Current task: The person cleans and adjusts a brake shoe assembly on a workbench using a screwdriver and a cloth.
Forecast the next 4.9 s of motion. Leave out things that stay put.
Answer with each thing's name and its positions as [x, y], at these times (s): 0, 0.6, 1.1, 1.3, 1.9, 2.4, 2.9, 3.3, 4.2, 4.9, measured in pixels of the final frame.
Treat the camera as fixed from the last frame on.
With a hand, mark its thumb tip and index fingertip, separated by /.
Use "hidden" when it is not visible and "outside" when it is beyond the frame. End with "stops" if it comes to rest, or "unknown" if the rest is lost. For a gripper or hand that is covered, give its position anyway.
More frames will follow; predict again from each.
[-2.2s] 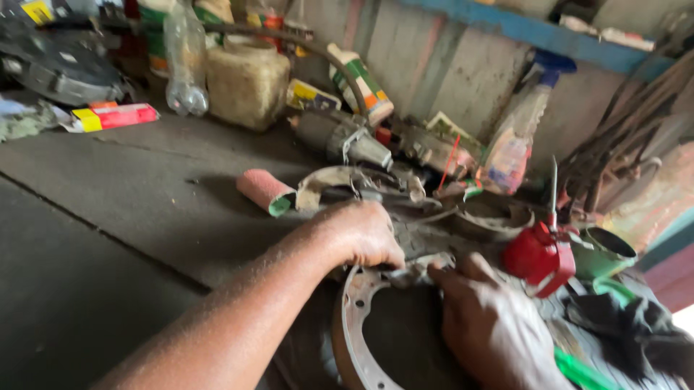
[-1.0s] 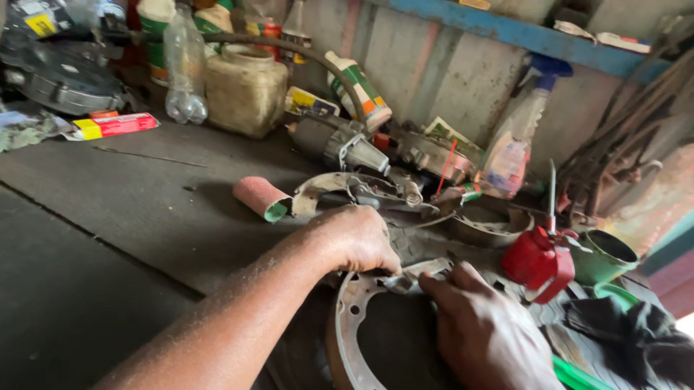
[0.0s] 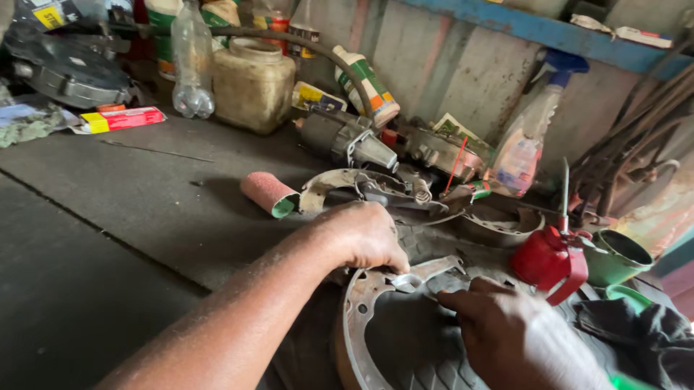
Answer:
small grey-green cloth: hidden [475, 260] [423, 264] [483, 273] [427, 248] [422, 270] [490, 207] [399, 197] hidden hidden
green-handled screwdriver with yellow shaft: [615, 380] outside outside outside outside outside outside outside [590, 374] [650, 343]
left hand: [401, 272]/[383, 259] [515, 220]/[499, 203] [393, 305]/[391, 265] [380, 284]/[386, 265] [399, 300]/[403, 274] [395, 298]/[404, 272] [480, 273]/[467, 166] [415, 225]/[405, 209] [415, 293]/[424, 270] [416, 295]/[422, 270]
right hand: [468, 326]/[440, 301] [470, 259]/[473, 238] [457, 292]/[430, 268] [510, 285]/[496, 259] [449, 298]/[422, 259] [452, 309]/[422, 276] [534, 217]/[505, 196] [471, 285]/[477, 287] [563, 301]/[536, 278] [542, 295]/[523, 311]

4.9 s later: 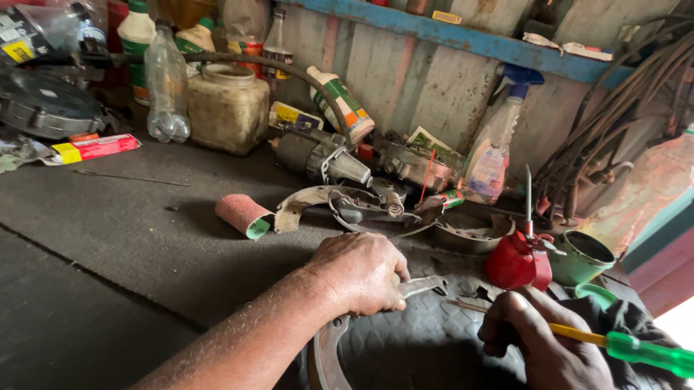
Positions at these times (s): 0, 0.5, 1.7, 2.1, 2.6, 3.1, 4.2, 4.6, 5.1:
curved metal brake shoe with lever: [330, 330] [332, 340] [331, 344] [329, 346] stops
green-handled screwdriver with yellow shaft: [607, 342] [560, 324] [549, 316] [547, 317] [558, 313] [551, 312] [550, 314] [546, 317] [543, 315]
right hand: [514, 302]/[499, 317] [478, 290]/[479, 286] [463, 283]/[477, 301] [464, 287]/[477, 302] [470, 289]/[479, 303] [469, 288]/[475, 302] [468, 286]/[471, 293] [466, 288]/[474, 298] [465, 286]/[472, 299]

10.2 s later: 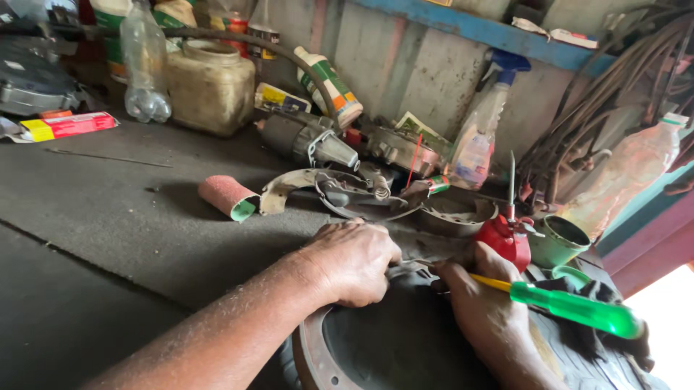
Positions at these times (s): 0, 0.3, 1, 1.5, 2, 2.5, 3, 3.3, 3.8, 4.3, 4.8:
curved metal brake shoe with lever: [311, 327] [312, 325] [306, 325] [306, 325] [306, 327] [303, 330] [300, 337] stops
green-handled screwdriver with yellow shaft: [514, 290] [502, 290] [529, 314] [519, 274] [523, 291] [536, 297] [528, 300] [531, 297] [525, 304] [519, 303] [525, 305]
left hand: [371, 281]/[389, 273] [372, 277]/[390, 267] [385, 230]/[409, 225] [370, 253]/[375, 252] [382, 277]/[376, 263] [365, 281]/[378, 273] [379, 278]/[390, 268] [380, 278]/[391, 266] [379, 280]/[392, 269] [382, 276]/[395, 269] [374, 274]/[389, 268]
right hand: [442, 266]/[449, 273] [435, 264]/[447, 269] [472, 230]/[476, 211] [454, 229]/[446, 224] [457, 240]/[452, 220] [454, 264]/[450, 270] [443, 273]/[449, 282] [446, 275]/[448, 283] [438, 271]/[454, 286] [438, 269]/[452, 284] [435, 272]/[449, 283]

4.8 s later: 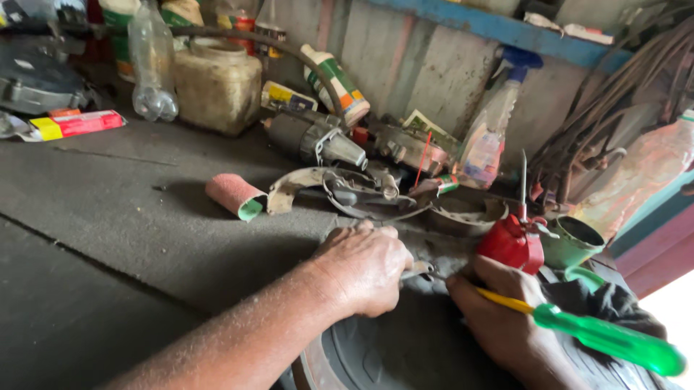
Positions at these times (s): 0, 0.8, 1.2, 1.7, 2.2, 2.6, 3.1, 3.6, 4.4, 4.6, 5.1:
curved metal brake shoe with lever: [312, 347] [306, 347] [308, 345] [311, 347] [309, 349] [311, 348] [310, 348] [309, 350] [310, 351] [309, 351] [327, 344]
green-handled screwdriver with yellow shaft: [538, 313] [521, 302] [523, 294] [527, 290] [529, 306] [541, 311] [530, 313] [533, 312] [523, 310] [520, 312] [535, 296]
right hand: [444, 278]/[459, 289] [447, 274]/[456, 283] [449, 268]/[463, 281] [450, 267]/[460, 278] [452, 281]/[460, 286] [457, 277]/[467, 291] [457, 279]/[463, 285] [452, 279]/[459, 286] [441, 278]/[455, 287] [444, 276]/[457, 284] [457, 267]/[466, 273]

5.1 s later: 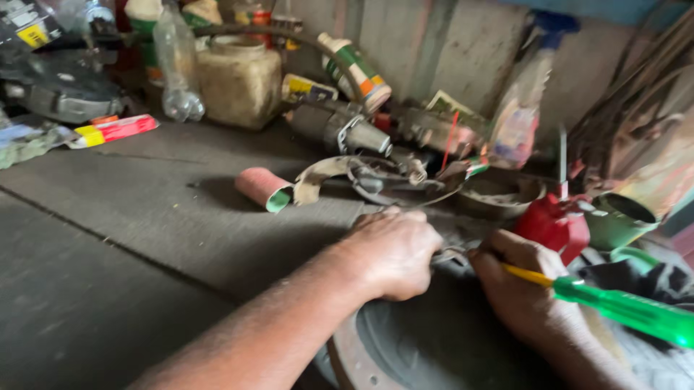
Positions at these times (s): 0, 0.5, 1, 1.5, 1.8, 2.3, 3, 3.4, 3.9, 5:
curved metal brake shoe with lever: [345, 330] [332, 306] [332, 306] [332, 304] [331, 304] [332, 307] [329, 308] [332, 308] stops
green-handled screwdriver with yellow shaft: [557, 286] [541, 304] [535, 314] [527, 302] [524, 307] [521, 302] [564, 301] [572, 303] [559, 298] [551, 300]
left hand: [407, 269]/[416, 263] [390, 273]/[406, 258] [386, 270]/[407, 261] [385, 271]/[407, 259] [383, 269]/[405, 256] [382, 271]/[407, 259] [380, 274]/[414, 261] [405, 282]/[417, 265] stops
right hand: [475, 257]/[485, 263] [454, 262]/[468, 273] [450, 267]/[468, 279] [442, 263]/[461, 274] [441, 265]/[459, 275] [438, 268]/[456, 278] [470, 264]/[479, 278] [478, 270]/[487, 286] [477, 266]/[485, 277] [472, 266]/[480, 275]

